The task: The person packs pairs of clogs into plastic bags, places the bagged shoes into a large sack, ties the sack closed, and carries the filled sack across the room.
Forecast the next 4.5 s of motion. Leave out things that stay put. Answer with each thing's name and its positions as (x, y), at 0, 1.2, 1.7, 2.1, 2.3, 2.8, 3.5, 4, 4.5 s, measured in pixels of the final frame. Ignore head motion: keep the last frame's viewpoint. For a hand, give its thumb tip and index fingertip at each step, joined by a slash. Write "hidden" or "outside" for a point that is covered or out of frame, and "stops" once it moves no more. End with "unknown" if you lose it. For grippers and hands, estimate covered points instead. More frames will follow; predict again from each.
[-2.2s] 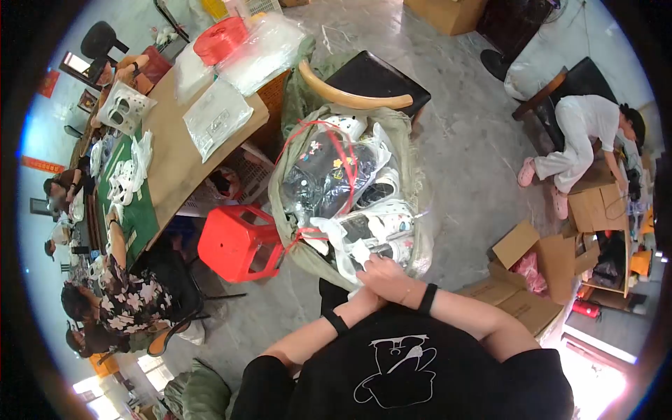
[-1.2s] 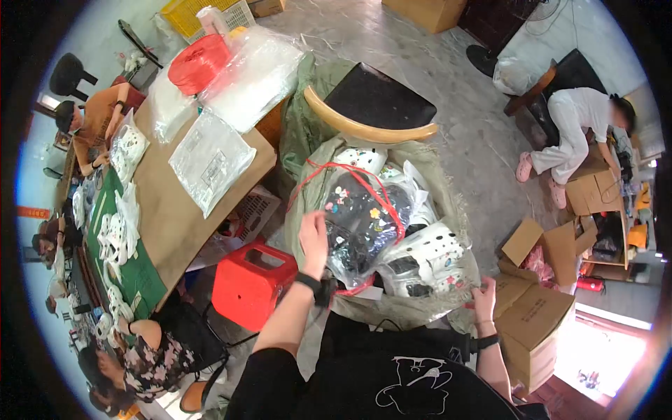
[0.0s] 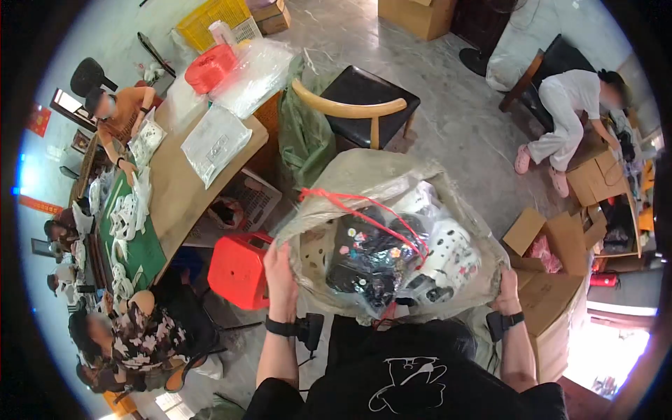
large grey-green woven sack with red tie string: (386, 236) (388, 271) (383, 310) (359, 294) (349, 300) (351, 296) (349, 287) (346, 300) (322, 350)
left hand: (288, 241)/(294, 230) (298, 251)/(298, 261) (222, 297)/(223, 320) (316, 324)/(310, 311) (354, 335)/(344, 324) (397, 319)/(395, 311) (397, 340)/(382, 330) (390, 349)/(388, 349) (361, 397)/(361, 391)
right hand: (500, 262)/(492, 259) (461, 321)/(458, 323) (516, 334)/(507, 333) (446, 336)/(440, 332) (431, 319)/(424, 315) (397, 307)/(390, 310) (394, 298)/(390, 296) (380, 330)/(390, 325) (361, 377)/(366, 376)

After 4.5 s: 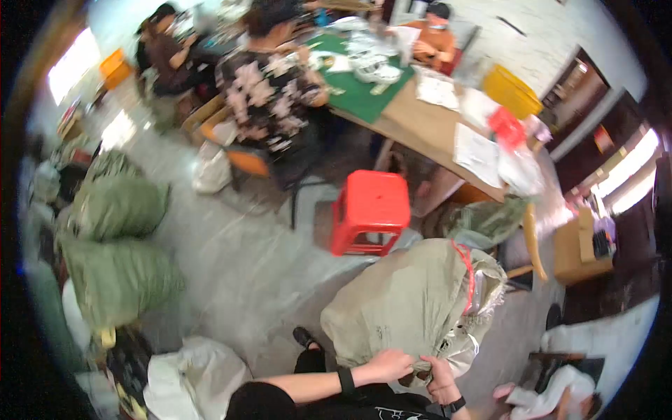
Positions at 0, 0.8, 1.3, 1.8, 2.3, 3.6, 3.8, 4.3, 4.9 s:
large grey-green woven sack with red tie string: (415, 310) (302, 290) (320, 288) (304, 325) (221, 331) (160, 228) (165, 226) (188, 227) (186, 221)
left hand: (411, 366)/(406, 363) (303, 349)/(305, 337) (283, 334)/(290, 333) (266, 377)/(275, 373) (183, 382)/(181, 374) (128, 254)/(126, 254) (143, 251)/(140, 244) (162, 255)/(168, 261) (146, 234)/(152, 244)
right hand: (421, 354)/(419, 356) (313, 336)/(312, 339) (360, 233)/(357, 210) (401, 233)/(397, 225) (387, 166)/(379, 147) (184, 253)/(191, 246) (177, 248)/(184, 241) (182, 240)/(191, 237) (191, 250)/(198, 256)

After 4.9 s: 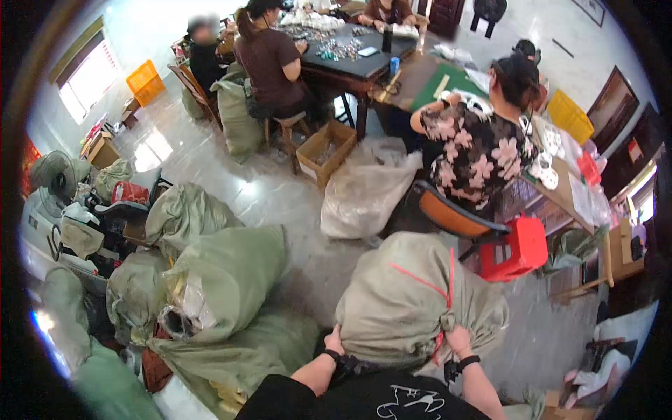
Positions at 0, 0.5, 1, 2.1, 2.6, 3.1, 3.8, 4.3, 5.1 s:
large grey-green woven sack with red tie string: (418, 299) (413, 282) (409, 284) (382, 245) (327, 226) (315, 189) (267, 144) (247, 132) (242, 147)
left hand: (339, 320)/(342, 327) (349, 258)/(355, 263) (364, 237)/(357, 242) (347, 199)/(344, 205) (307, 175)/(301, 176) (291, 136)/(301, 140) (258, 114)/(257, 118) (242, 112)/(241, 116) (220, 128)/(226, 130)
right hand: (445, 328)/(449, 331) (445, 339)/(449, 343) (415, 345)/(415, 347) (353, 293)/(352, 302) (266, 272)/(266, 280) (277, 251)/(292, 268) (231, 182)/(234, 186) (206, 158)/(211, 164) (208, 137)/(209, 141)

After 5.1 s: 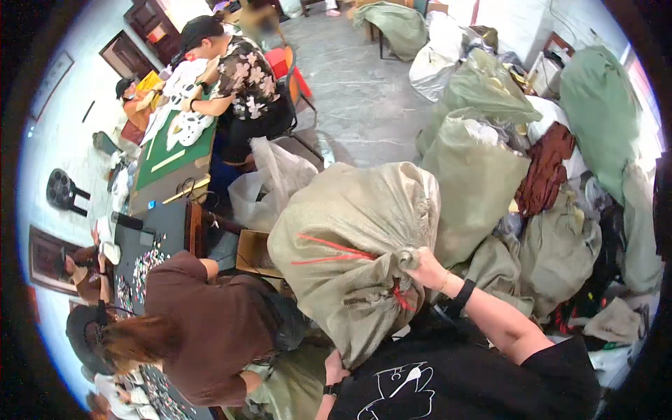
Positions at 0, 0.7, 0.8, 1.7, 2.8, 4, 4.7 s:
large grey-green woven sack with red tie string: (357, 252) (378, 319) (375, 328) (394, 372) outside outside outside
left hand: (348, 363)/(343, 350) (363, 404)/(357, 398) (366, 408)/(361, 403) outside outside outside outside
right hand: (396, 265)/(398, 256) (431, 350)/(430, 338) (426, 361)/(425, 348) (469, 345)/(465, 333) outside outside outside

